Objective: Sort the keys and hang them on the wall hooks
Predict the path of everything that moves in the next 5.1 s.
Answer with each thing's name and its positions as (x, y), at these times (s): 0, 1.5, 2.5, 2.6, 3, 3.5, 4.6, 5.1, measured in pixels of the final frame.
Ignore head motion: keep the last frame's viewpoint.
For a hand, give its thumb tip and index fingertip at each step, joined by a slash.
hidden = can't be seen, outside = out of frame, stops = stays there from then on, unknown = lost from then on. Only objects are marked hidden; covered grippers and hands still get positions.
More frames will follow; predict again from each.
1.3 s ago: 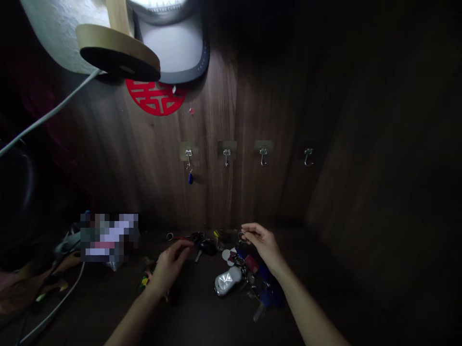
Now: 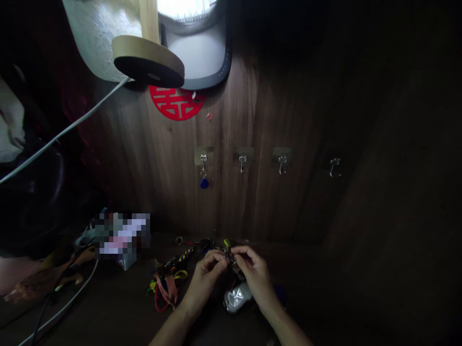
key ring with red tag: (230, 259) (201, 175) (203, 195) stops
silver car-shaped fob with white discs: (237, 298) (237, 298) (237, 298) (237, 298) (237, 298) (243, 295) (220, 267) (206, 269)
left hand: (227, 260)/(227, 268) (202, 171)/(195, 167) (204, 219)/(200, 209) (204, 226)/(201, 216) (219, 266)/(226, 261) (230, 309)/(247, 296) (221, 264)/(232, 255) (238, 268)/(241, 254)
right hand: (234, 253)/(232, 254) (276, 250)/(273, 251) (274, 249)/(272, 252) (274, 249)/(272, 252) (273, 251)/(269, 252) (258, 257)/(251, 256) (250, 252)/(254, 263) (248, 253)/(249, 261)

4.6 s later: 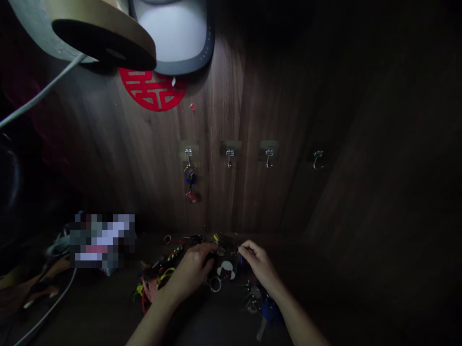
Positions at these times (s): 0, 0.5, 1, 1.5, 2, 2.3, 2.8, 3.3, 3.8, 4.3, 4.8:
blue fob with metal clip: (240, 259) (235, 262) (221, 255) (214, 258) (213, 228) (199, 195) (191, 185) stops
silver car-shaped fob with white discs: (208, 266) (196, 272) stops
left hand: (210, 262)/(221, 252) (226, 265)/(230, 250) (211, 248)/(214, 253) (214, 251)/(208, 260) (184, 235)/(190, 237) (184, 236)/(189, 236) (185, 235)/(191, 237) (187, 235)/(192, 238) (193, 240)/(196, 243) (217, 261)/(220, 258) (261, 322)/(273, 308)
right hand: (238, 247)/(242, 257) (237, 249)/(237, 257) (232, 248)/(225, 254) (213, 263)/(212, 264) (210, 222)/(210, 229) (194, 186)/(195, 191) (186, 173)/(187, 178) (199, 198)/(197, 201) (234, 225)/(232, 229) (260, 258)/(257, 259) (268, 288)/(261, 282)

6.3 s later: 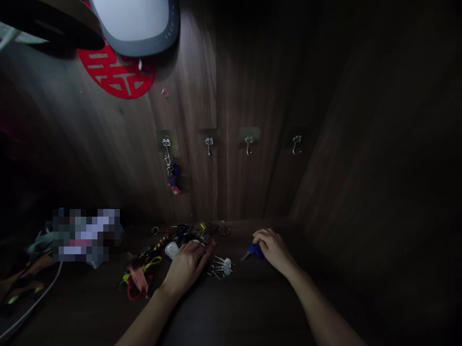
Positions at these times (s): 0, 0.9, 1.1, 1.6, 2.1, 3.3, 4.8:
keychain with dark red rectangular tag: (211, 247) (204, 248) (203, 247) (199, 245) (195, 242) (199, 239) (214, 227)
bunch of flat silver keys: (215, 273) (215, 273) (215, 273) (208, 273) (198, 274) (175, 280) (175, 280)
left hand: (208, 253)/(209, 258) (190, 241)/(197, 236) (211, 254)/(211, 241) (218, 262)/(227, 251) (194, 236)/(196, 225) (194, 238)/(203, 235) (177, 221)/(176, 226)
right hand: (261, 240)/(254, 246) (251, 239)/(243, 243) (248, 240)/(240, 245) (241, 242)/(234, 246) (238, 243)/(231, 249) (208, 239)/(207, 239) (225, 228)/(225, 227)

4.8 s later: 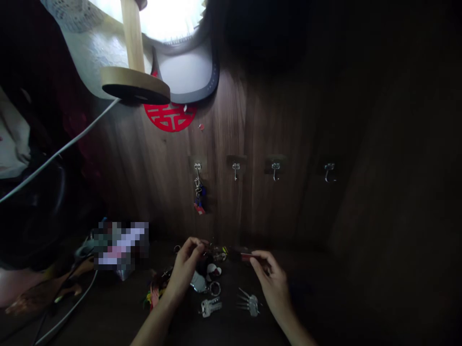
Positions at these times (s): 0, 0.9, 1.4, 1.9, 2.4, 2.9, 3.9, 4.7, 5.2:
keychain with dark red rectangular tag: (241, 256) (189, 210) (204, 211) (198, 217) stops
silver key on black clip: hidden hidden hidden hidden hidden hidden (209, 270) (209, 270) (224, 274)
silver car-shaped fob with white discs: (197, 282) (197, 282) (197, 282) (197, 282) (197, 282) (200, 285) (210, 299) stops
left hand: (204, 244)/(203, 249) (193, 183)/(193, 180) (197, 186)/(194, 183) (202, 205)/(198, 201) (194, 233)/(194, 232) (207, 290)/(210, 274) (176, 281)/(181, 273) (171, 262)/(170, 255) (225, 270)/(223, 265)
right hand: (252, 258)/(252, 257) (239, 272)/(234, 275) (239, 276)/(233, 278) (239, 275)/(233, 279) (238, 274)/(233, 277) (240, 273)/(235, 276) (241, 271)/(237, 273) (242, 270)/(237, 272) (228, 282)/(226, 276)

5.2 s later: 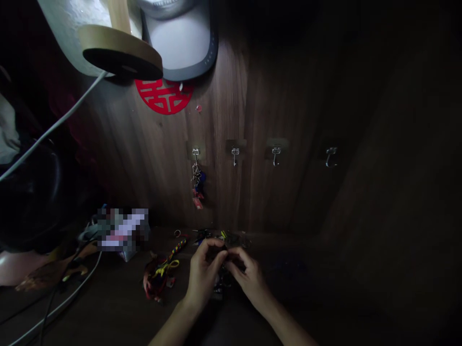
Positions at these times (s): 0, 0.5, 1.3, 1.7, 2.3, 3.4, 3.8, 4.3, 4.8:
silver key on black clip: (223, 255) (226, 244) (236, 183) stops
small keys with yellow tags: (224, 235) (224, 235) (224, 235) (224, 235) (224, 235) (224, 235) (227, 238) (231, 243) (237, 248)
left hand: (223, 251)/(222, 246) (214, 248)/(214, 243) (214, 256)/(220, 259) (214, 256)/(220, 259) (215, 256)/(220, 259) (218, 254)/(223, 252) (224, 237)/(232, 234) (229, 238)/(232, 238) (237, 247)/(237, 250)
right hand: (226, 261)/(224, 256) (233, 251)/(234, 253) (235, 174)/(236, 176) (232, 173)/(234, 176) (241, 204)/(239, 201) (259, 255)/(252, 253) (264, 254)/(257, 253) (265, 252)/(258, 252) (250, 252)/(244, 247)

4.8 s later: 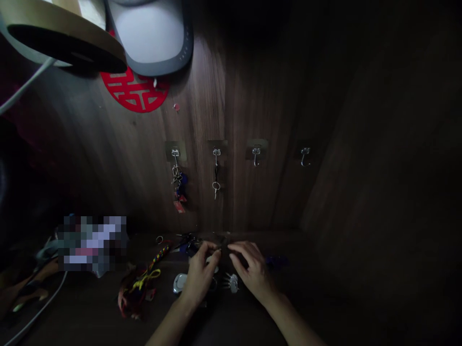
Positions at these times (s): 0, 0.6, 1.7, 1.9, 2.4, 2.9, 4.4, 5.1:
small keys with yellow tags: (219, 251) (225, 250) (237, 238) (247, 212) (253, 172) stops
small dark key ring: (227, 241) (227, 241) (227, 241) (227, 241) (227, 241) (227, 241) (224, 239) (222, 253)
left hand: (219, 250)/(219, 253) (219, 253)/(222, 247) (214, 252)/(217, 251) (215, 254)/(219, 253) (215, 255)/(219, 255) (214, 255)/(219, 255) (216, 262)/(222, 262) (221, 259)/(225, 252)
right hand: (232, 255)/(226, 249) (232, 249)/(231, 252) (244, 231)/(243, 235) (254, 205)/(253, 208) (260, 164)/(260, 168) (260, 174)/(260, 176) (226, 241)/(224, 240) (224, 245)/(227, 250)

